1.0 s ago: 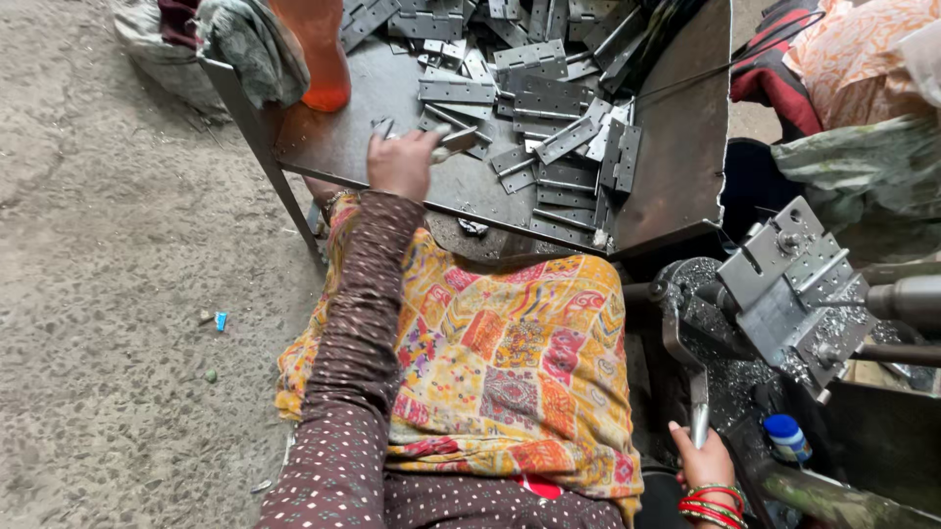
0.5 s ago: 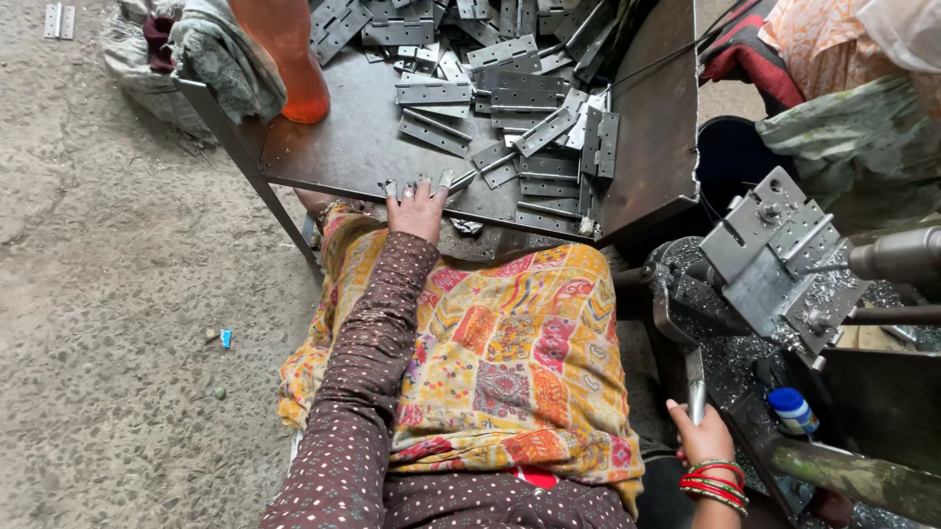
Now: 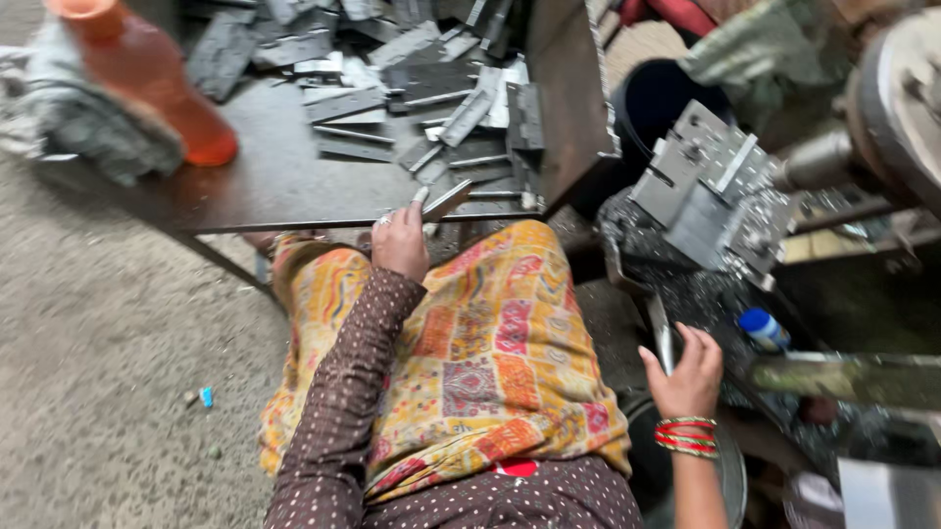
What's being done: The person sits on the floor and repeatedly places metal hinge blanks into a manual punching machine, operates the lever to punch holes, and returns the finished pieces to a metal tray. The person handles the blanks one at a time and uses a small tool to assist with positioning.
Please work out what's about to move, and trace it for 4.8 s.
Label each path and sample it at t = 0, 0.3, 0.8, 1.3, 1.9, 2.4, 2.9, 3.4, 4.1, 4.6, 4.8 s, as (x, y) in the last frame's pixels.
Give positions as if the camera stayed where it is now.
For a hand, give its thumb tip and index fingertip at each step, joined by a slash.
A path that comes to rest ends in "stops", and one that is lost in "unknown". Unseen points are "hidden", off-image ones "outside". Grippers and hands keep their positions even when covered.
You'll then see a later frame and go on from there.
steel butt hinge: (445, 201) (671, 306) (703, 369) (684, 371) (709, 366) (707, 386) (637, 307) (614, 295) (706, 324) (732, 258) (729, 252)
metal machine lever handle: (662, 336) (662, 336) (662, 336) (662, 336) (662, 336) (662, 336) (700, 347) (722, 369) (727, 382) (720, 372) (705, 361)
left hand: (421, 231)/(419, 196) (606, 316)/(633, 289) (662, 382)/(670, 340) (647, 365)/(655, 341) (663, 408)/(684, 350) (659, 400)/(691, 393) (610, 311)/(613, 291) (582, 308)/(588, 291) (646, 330)/(675, 315) (704, 284)/(713, 263) (699, 282)/(700, 264)
right hand: (645, 349)/(681, 329) (678, 367)/(682, 350) (734, 374)/(716, 361) (723, 376)/(712, 367) (744, 378)/(740, 377) (754, 396)/(734, 389) (706, 375)/(697, 379) (699, 377)/(703, 387) (690, 392)/(693, 399) (678, 386)/(691, 399) (660, 381)/(676, 393)

